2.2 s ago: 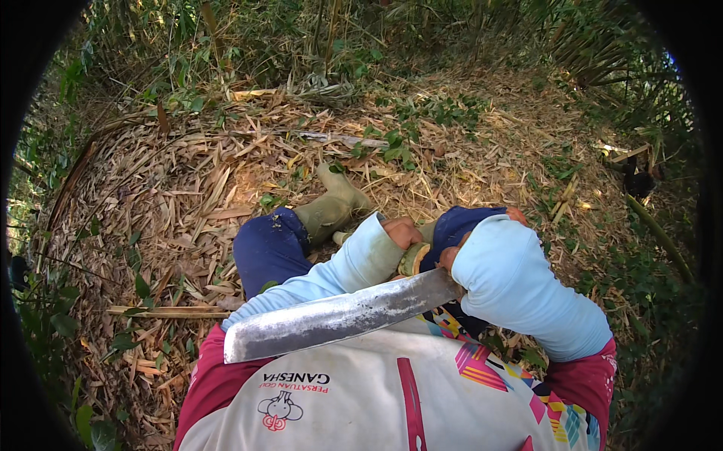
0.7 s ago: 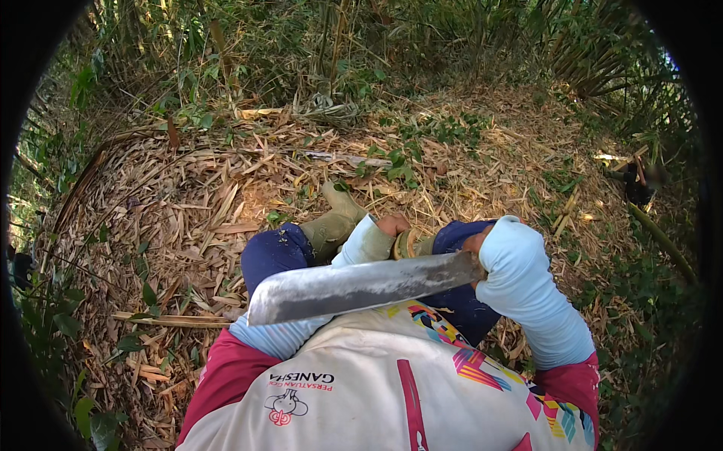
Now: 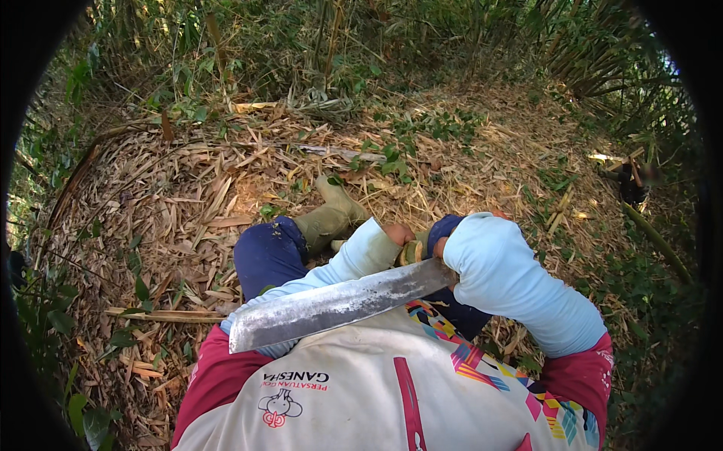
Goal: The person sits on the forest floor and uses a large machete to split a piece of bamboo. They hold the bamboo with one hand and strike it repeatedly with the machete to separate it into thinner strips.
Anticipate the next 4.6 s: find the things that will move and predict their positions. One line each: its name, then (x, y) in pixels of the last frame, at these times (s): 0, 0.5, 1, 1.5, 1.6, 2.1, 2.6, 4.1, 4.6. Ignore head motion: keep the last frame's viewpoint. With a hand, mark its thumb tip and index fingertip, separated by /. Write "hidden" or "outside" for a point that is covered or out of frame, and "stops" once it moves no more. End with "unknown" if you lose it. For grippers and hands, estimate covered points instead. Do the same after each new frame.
large steel machete: (367, 294) (393, 253) (506, 137) (376, 273) (369, 279) (359, 288) (479, 151) (445, 169) (435, 170)
split bamboo piece: (411, 253) (404, 232) (377, 234) (390, 237) (389, 240) (392, 246) (371, 258) (345, 198) (342, 198)
left hand: (406, 254)/(403, 257) (403, 248)/(397, 226) (387, 248)/(373, 230) (384, 229)/(387, 240) (387, 232)/(391, 248) (389, 243)/(388, 254) (386, 276)/(366, 255) (340, 208)/(350, 178) (354, 202)/(343, 169)
right hand: (459, 279)/(450, 258) (476, 246)/(466, 224) (536, 184)/(541, 179) (468, 260)/(460, 243) (462, 262)/(455, 248) (454, 264)/(437, 242) (517, 193)/(521, 188) (479, 223)/(490, 213) (468, 223)/(481, 213)

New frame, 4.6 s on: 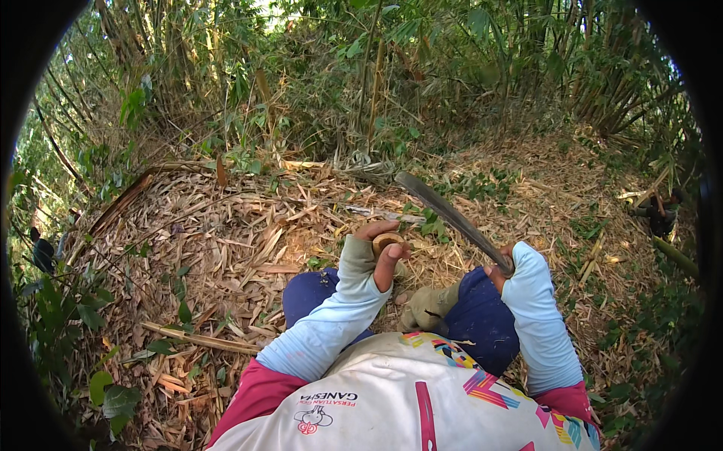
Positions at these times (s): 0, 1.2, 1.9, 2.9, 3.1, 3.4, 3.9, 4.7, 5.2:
large steel machete: (463, 225) (491, 240) (489, 239) (518, 222) (532, 214) (550, 202) (573, 190) (600, 219) (591, 224)
split bamboo piece: (389, 245) (376, 262) (332, 255) (291, 215) (307, 221) (338, 225) (337, 225) (397, 234) (468, 268)
left hand: (398, 247)/(390, 223) (325, 208)/(337, 210) (340, 255)/(336, 241) (249, 197)/(267, 189) (242, 206)/(265, 199) (253, 212)/(276, 206) (276, 213)/(300, 206) (316, 218)/(346, 215) (326, 335)/(321, 319)
right hand: (491, 269)/(502, 260) (512, 281)/(521, 275) (512, 279)/(520, 277) (524, 268)/(534, 261) (528, 261)/(537, 255) (533, 255)/(543, 243) (548, 246)/(555, 232) (563, 258)/(568, 253) (548, 253)/(557, 246)

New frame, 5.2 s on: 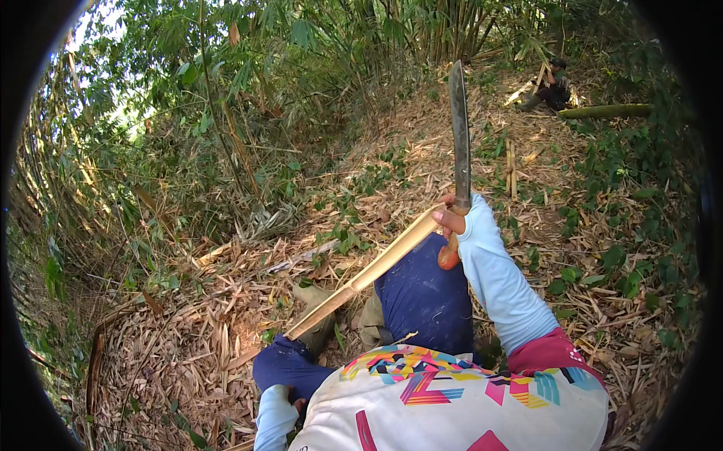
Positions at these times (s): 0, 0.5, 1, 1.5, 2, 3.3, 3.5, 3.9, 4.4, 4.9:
large steel machete: (461, 158) (448, 135) (452, 128) (312, 178) (289, 217) (440, 195) (405, 169) (392, 193) (317, 183) (219, 146)
split bamboo piece: (367, 275) (366, 265) (379, 264) (355, 308) (316, 309) (274, 365) (272, 358) (269, 304) (265, 289) (221, 261)
left hand: (306, 394)/(294, 384) (311, 393)/(300, 382) (314, 387)/(303, 376) (322, 348)/(296, 320) (299, 298)/(303, 293) (251, 362)/(258, 351) (246, 361)/(252, 344) (253, 289)/(254, 284) (247, 265)/(251, 259) (217, 242)/(212, 231)
right hand: (433, 214)/(442, 199) (415, 217)/(426, 197) (417, 216)/(431, 199) (347, 283)/(351, 254) (356, 273)/(365, 242) (444, 247)/(447, 205) (421, 234)/(428, 184) (408, 241)/(417, 227) (342, 236)/(349, 220) (254, 227)/(257, 211)

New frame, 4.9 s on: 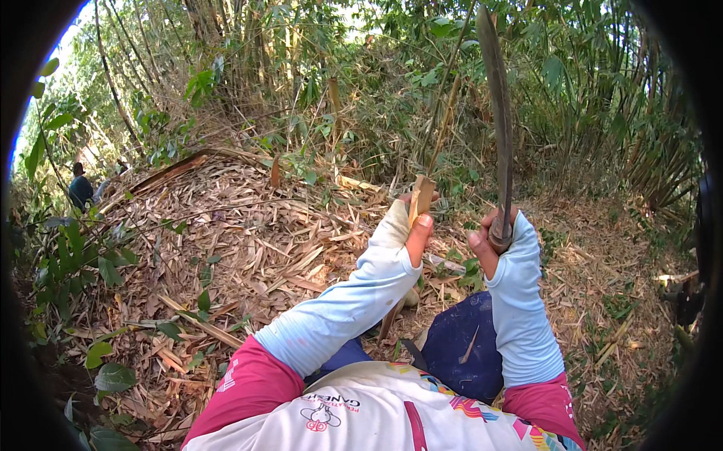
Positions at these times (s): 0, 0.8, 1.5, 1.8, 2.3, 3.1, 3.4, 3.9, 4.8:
large steel machete: (503, 141) (363, 256) (362, 302) (363, 305) (369, 309) (383, 322) (384, 323) (387, 322) (396, 304)
split bamboo piece: (413, 231) (404, 233) (406, 259) (409, 262) (411, 264) (421, 270) (419, 271) (431, 270) (431, 261)
left hand: (429, 216)/(427, 198) (409, 256)/(408, 246) (393, 260)/(408, 241) (391, 245)/(417, 253) (425, 308)/(437, 273) (423, 288)/(444, 280) (432, 296)/(437, 279) (453, 322)/(450, 292) (443, 290)/(456, 274)
right hand: (471, 237)/(486, 227) (440, 258)/(448, 247) (440, 282)/(441, 265) (434, 270)/(447, 269) (443, 276)/(447, 273) (452, 278)/(457, 273) (453, 278)/(459, 275) (461, 277)/(463, 272) (469, 267)/(471, 262)

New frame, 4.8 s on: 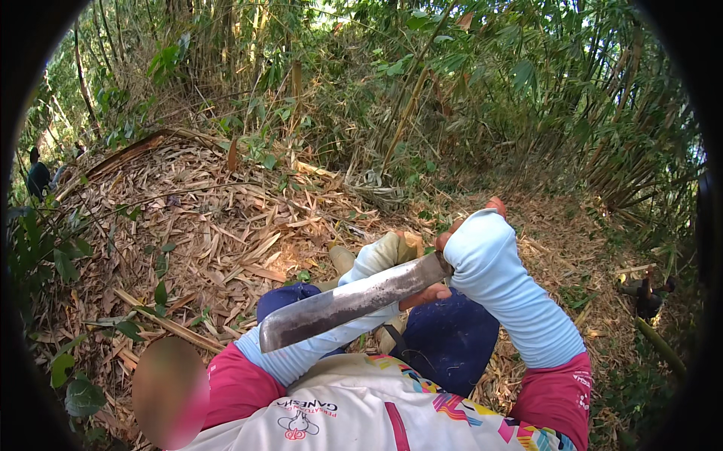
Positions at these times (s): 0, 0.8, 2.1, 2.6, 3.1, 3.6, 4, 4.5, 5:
large steel machete: (373, 293) (367, 253) (549, 171) (483, 183) (348, 221) (339, 309) (343, 314) (348, 306) (346, 287)
split bamboo piece: (411, 247) (396, 223) (400, 238) (396, 236) (381, 260) (395, 248) (398, 249) (395, 245) (384, 235)
left hand: (427, 277)/(435, 261) (380, 216)/(409, 217) (434, 269)/(408, 244) (425, 244)/(405, 222) (392, 249)/(397, 223) (394, 243)/(403, 233) (405, 250)/(408, 235) (405, 249)/(389, 231) (403, 232)/(383, 220)
right hand: (448, 253)/(449, 249) (443, 235)/(438, 224) (548, 219)/(555, 219) (468, 247)/(479, 249) (424, 260)/(431, 236) (430, 280)/(422, 257) (428, 282)/(421, 258) (433, 276)/(428, 254) (425, 281)/(422, 249)

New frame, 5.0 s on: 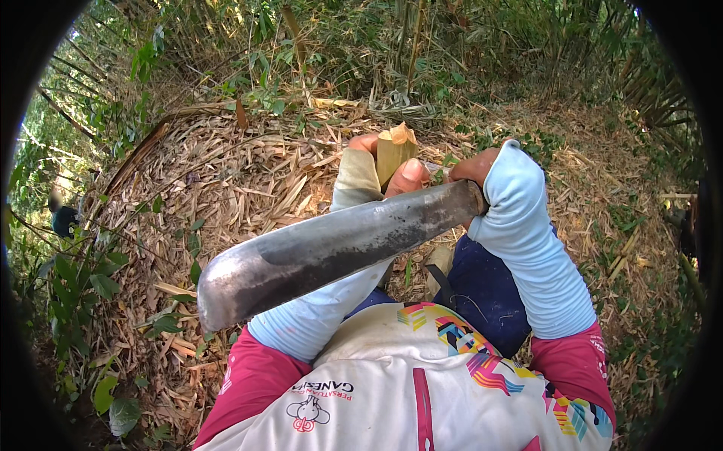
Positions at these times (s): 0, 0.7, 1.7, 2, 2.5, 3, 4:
large steel machete: (361, 237) (364, 234) (361, 234) (362, 227) (366, 225) (372, 226) (382, 239)
split bamboo piece: (394, 163) (398, 165) (401, 171) (403, 171) (407, 171) (420, 170) (440, 178)
left hand: (418, 156)/(392, 144) (425, 161)/(401, 141) (386, 147)/(412, 136) (389, 156)/(409, 144) (393, 184)/(400, 155) (377, 165)/(426, 164) (480, 234)/(475, 180)
right hand: (462, 215)/(452, 175) (461, 214)/(452, 174) (460, 214)/(451, 177) (461, 209)/(453, 173) (468, 205)/(462, 173) (473, 200)/(467, 173) (480, 201)/(477, 183)

